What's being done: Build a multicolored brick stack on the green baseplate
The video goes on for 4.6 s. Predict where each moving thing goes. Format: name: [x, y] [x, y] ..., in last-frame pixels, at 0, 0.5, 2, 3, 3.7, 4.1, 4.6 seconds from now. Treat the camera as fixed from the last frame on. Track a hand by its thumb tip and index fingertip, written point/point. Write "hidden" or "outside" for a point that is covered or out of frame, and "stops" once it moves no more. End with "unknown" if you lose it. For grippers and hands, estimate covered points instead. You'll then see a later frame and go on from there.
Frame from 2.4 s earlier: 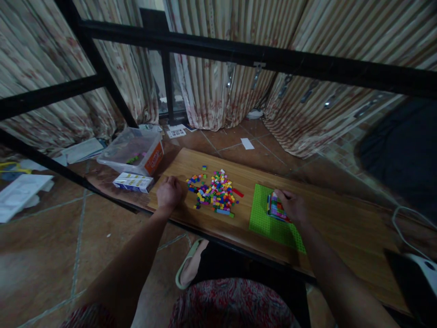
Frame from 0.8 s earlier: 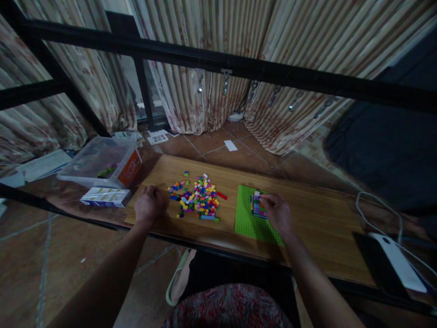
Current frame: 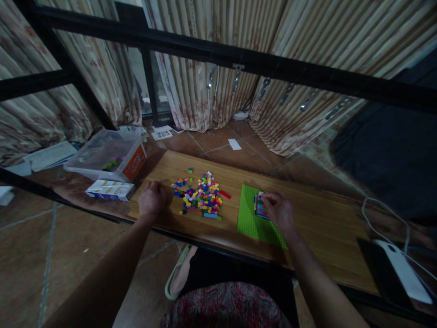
small purple brick: hidden hidden hidden [214, 204] [247, 215] [269, 205] [265, 200]
right hand: [263, 196]/[261, 198] [264, 201]/[259, 199] [268, 203]/[263, 199] [213, 204]/[213, 205] [245, 217]/[246, 215] [269, 206]/[270, 204] [267, 199]/[263, 197]

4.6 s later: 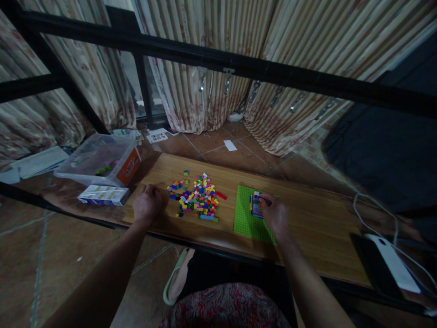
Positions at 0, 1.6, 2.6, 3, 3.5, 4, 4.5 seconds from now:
small yellow brick: [177, 215] [177, 215] [177, 215] [177, 215] [177, 215] [187, 214] [226, 206]

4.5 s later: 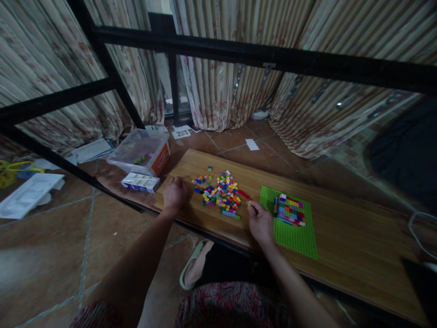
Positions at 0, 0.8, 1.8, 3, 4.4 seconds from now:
small yellow brick: [249, 204] [253, 203] [288, 203] [283, 201] hidden
right hand: [250, 206]/[245, 203] [254, 204]/[252, 205] [291, 202]/[286, 200] [285, 206]/[278, 202] [231, 211]/[225, 210]

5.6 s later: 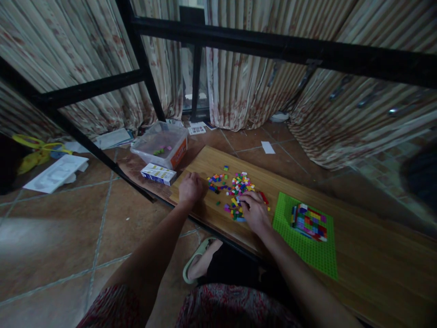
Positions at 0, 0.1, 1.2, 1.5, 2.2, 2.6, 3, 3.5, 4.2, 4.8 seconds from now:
small orange brick: hidden hidden [242, 196] [298, 219] [306, 210] [310, 210] [312, 211] hidden hidden hidden
pile of multicolored bricks: [236, 191] [235, 192] [246, 194] stops
right hand: [242, 201]/[237, 201] [242, 197]/[236, 197] [245, 199]/[238, 200] [301, 220]/[295, 215] [307, 211]/[301, 208] [313, 212]/[307, 208] [310, 207]/[313, 205] [305, 207]/[309, 206] [316, 209]/[316, 207] [217, 193]/[216, 193]

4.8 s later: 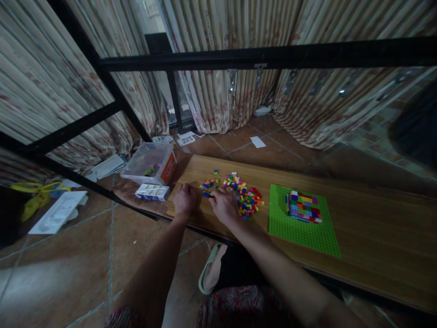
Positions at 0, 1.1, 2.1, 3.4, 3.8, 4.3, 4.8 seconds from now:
small black brick: [210, 196] [268, 212] [300, 188] [297, 189] [296, 190] hidden hidden
right hand: [211, 199]/[210, 199] [271, 215]/[267, 212] [305, 192]/[300, 189] [301, 190]/[295, 192] [301, 191]/[295, 193] [281, 205]/[276, 201] [242, 222]/[238, 213]

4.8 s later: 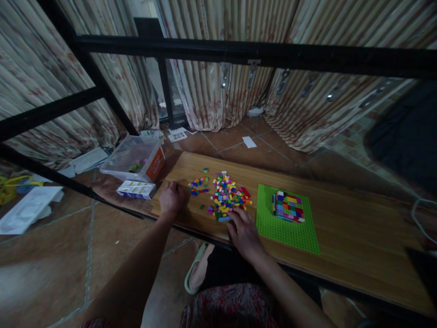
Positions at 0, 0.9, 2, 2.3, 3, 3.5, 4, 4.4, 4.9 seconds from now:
right hand: [230, 223]/[226, 213] [208, 205]/[210, 193] [203, 215]/[203, 202] [224, 216]/[223, 203] [236, 225]/[235, 213] [222, 224]/[223, 210] [216, 229]/[216, 213] [211, 232]/[210, 215] [225, 228]/[224, 214]

